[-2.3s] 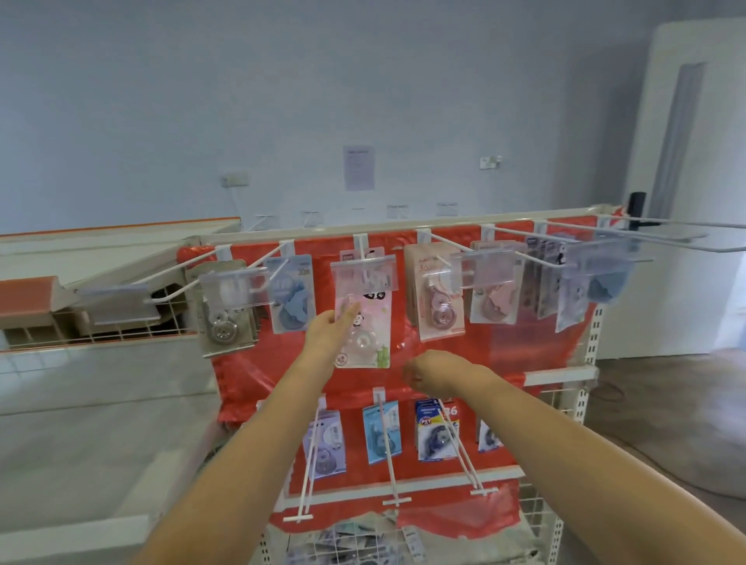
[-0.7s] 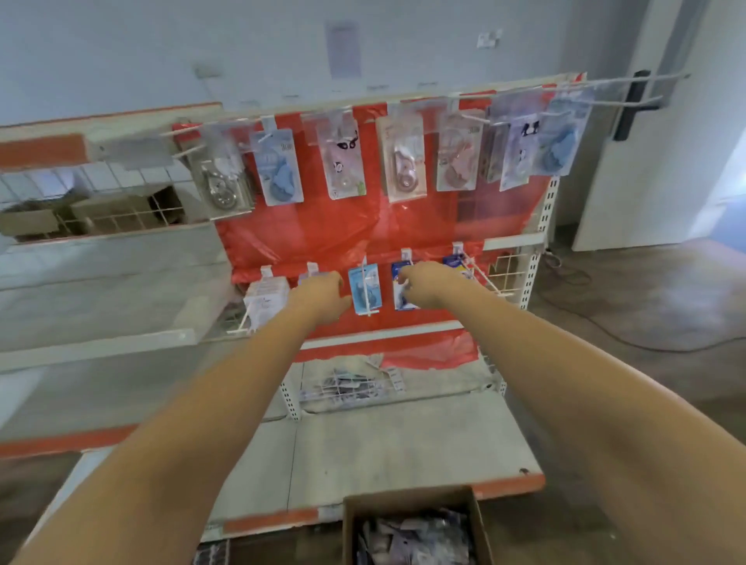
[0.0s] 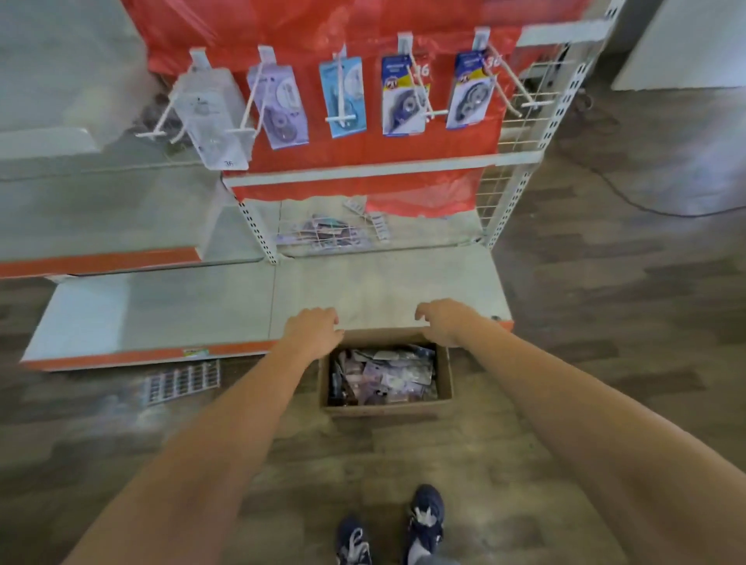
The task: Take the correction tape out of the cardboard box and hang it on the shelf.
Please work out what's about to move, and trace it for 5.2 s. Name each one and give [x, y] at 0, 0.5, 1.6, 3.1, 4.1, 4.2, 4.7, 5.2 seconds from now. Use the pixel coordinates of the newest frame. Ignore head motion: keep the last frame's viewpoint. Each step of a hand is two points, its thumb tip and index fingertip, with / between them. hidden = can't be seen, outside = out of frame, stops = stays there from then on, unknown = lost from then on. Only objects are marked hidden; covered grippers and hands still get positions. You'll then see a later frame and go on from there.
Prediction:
pink panda correction tape pack: hidden hidden [397, 384] [398, 398] [404, 355] [401, 350] [411, 318] [408, 209]
purple panda correction tape pack: hidden hidden [372, 388] [384, 392] [366, 361] [362, 360] [350, 332] [283, 254]
left hand: [341, 327]/[334, 319] [358, 375]/[356, 374] [375, 381]/[369, 380] [383, 396]/[378, 392] [364, 355]/[371, 353] [361, 353]/[368, 353] [350, 327]/[354, 322] [283, 246]/[290, 241]
right hand: [424, 324]/[418, 314] [427, 378]/[423, 372] [404, 373]/[406, 374] [393, 399]/[397, 391] [404, 347]/[400, 348] [402, 341]/[397, 344] [410, 330]/[398, 314] [403, 224]/[394, 203]

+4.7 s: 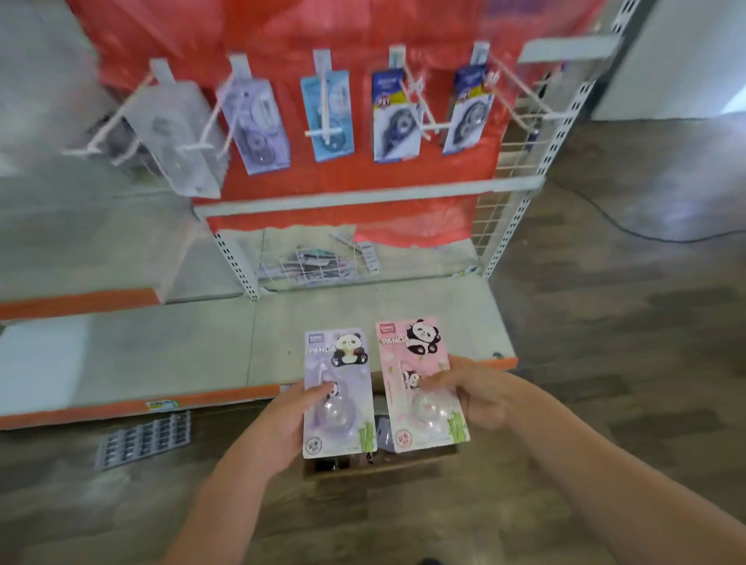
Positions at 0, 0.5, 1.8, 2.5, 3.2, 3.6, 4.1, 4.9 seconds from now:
pink panda correction tape pack: [421, 383] [436, 246] outside outside outside stops
purple panda correction tape pack: [338, 394] [201, 321] outside outside outside outside outside outside
left hand: [339, 388]/[344, 378] [228, 305]/[247, 290] outside outside outside outside outside outside
right hand: [417, 392]/[401, 372] [420, 267]/[404, 234] outside outside outside [371, 36]/[371, 24] outside outside

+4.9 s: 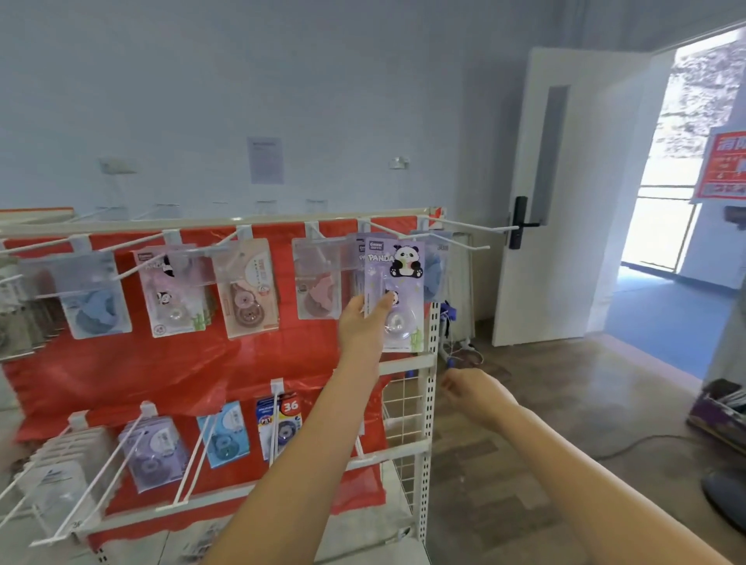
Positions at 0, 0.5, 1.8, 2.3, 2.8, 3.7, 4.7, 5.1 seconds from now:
purple panda correction tape pack: [393, 295] [410, 301] hidden [375, 274] stops
left hand: [392, 291]/[364, 291] [409, 297]/[400, 296] unknown
right hand: [444, 387]/[440, 384] [431, 400]/[430, 401] [464, 438]/[459, 437] [443, 451]/[440, 451] [336, 371]/[338, 362] outside outside outside

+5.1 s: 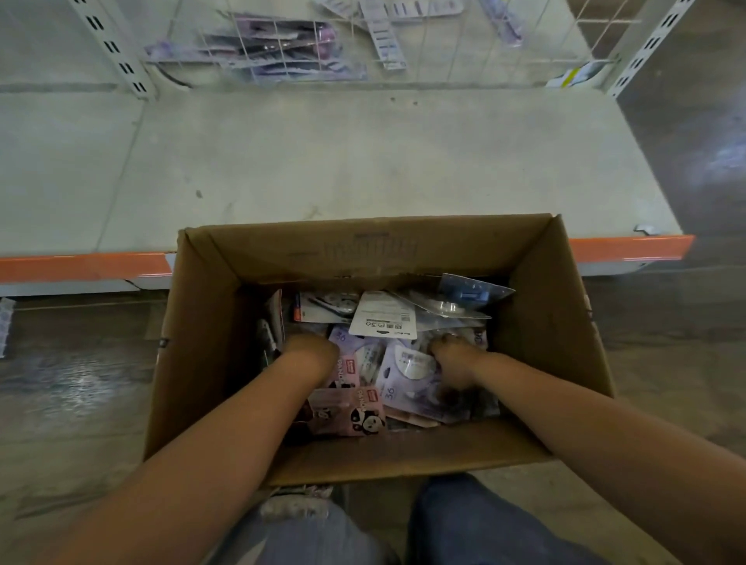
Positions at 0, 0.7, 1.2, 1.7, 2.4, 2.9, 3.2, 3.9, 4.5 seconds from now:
pink panda correction tape pack: [343, 373] [292, 346] hidden hidden hidden hidden hidden hidden hidden
purple 36m correction tape pack: [420, 383] [555, 256] hidden hidden hidden hidden hidden hidden hidden
left hand: [318, 368]/[323, 348] [295, 359]/[290, 340] unknown
right hand: [436, 386]/[427, 346] [488, 341]/[482, 317] unknown

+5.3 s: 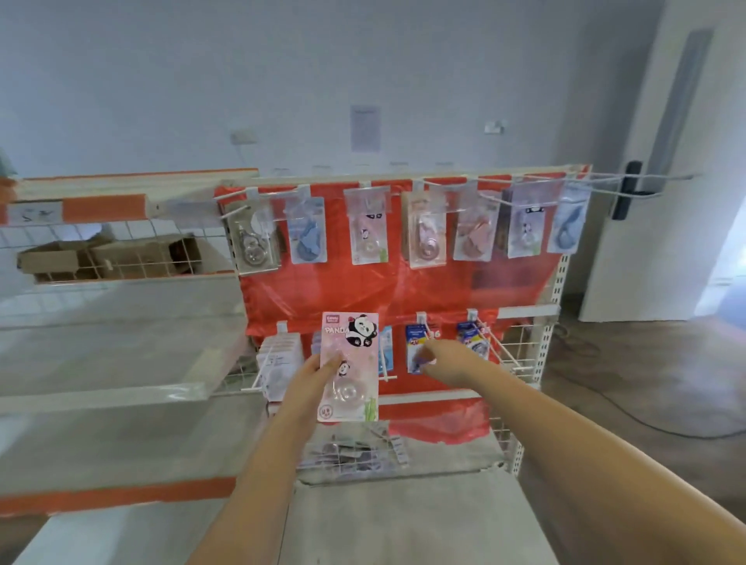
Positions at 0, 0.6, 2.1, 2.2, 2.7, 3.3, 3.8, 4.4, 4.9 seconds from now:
pink panda correction tape pack: [349, 366] [372, 257] [369, 235] stops
left hand: [347, 351]/[350, 350] [364, 240]/[366, 244] [367, 237]/[357, 255] [361, 255]/[350, 269] [353, 292]/[337, 290] [384, 496]/[365, 489] outside outside outside
right hand: [421, 364]/[419, 357] [411, 313]/[412, 305] [434, 318]/[434, 316] [437, 318]/[436, 315] [412, 299]/[410, 293] [449, 489]/[443, 473] outside outside outside

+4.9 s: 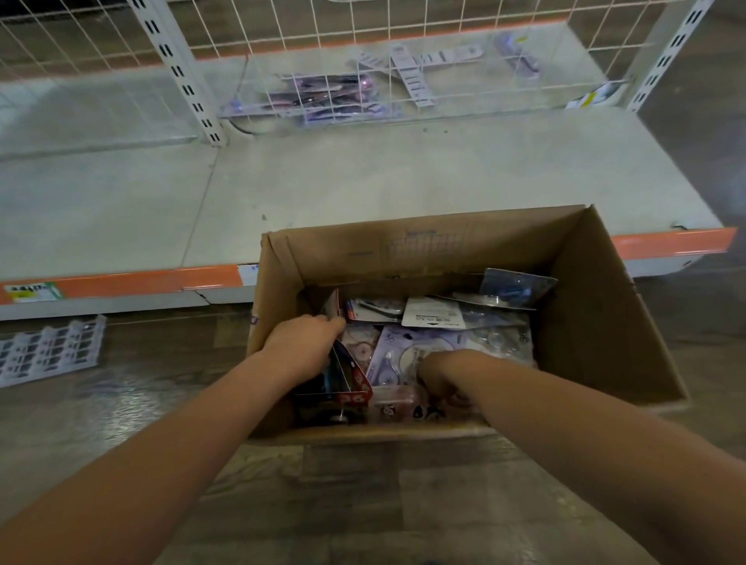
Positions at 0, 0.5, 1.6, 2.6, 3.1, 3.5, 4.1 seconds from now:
blue correction tape pack: [335, 370] [335, 382] [401, 371] [375, 218] hidden hidden hidden
pink panda correction tape pack: [406, 405] [402, 382] [484, 367] [558, 181] hidden hidden hidden
left hand: [331, 350]/[344, 322] [335, 359]/[341, 352] [393, 348]/[387, 345] [321, 118]/[323, 131] unknown
right hand: [431, 395]/[429, 386] [417, 352]/[416, 347] [508, 359]/[488, 344] [562, 133]/[548, 155] unknown

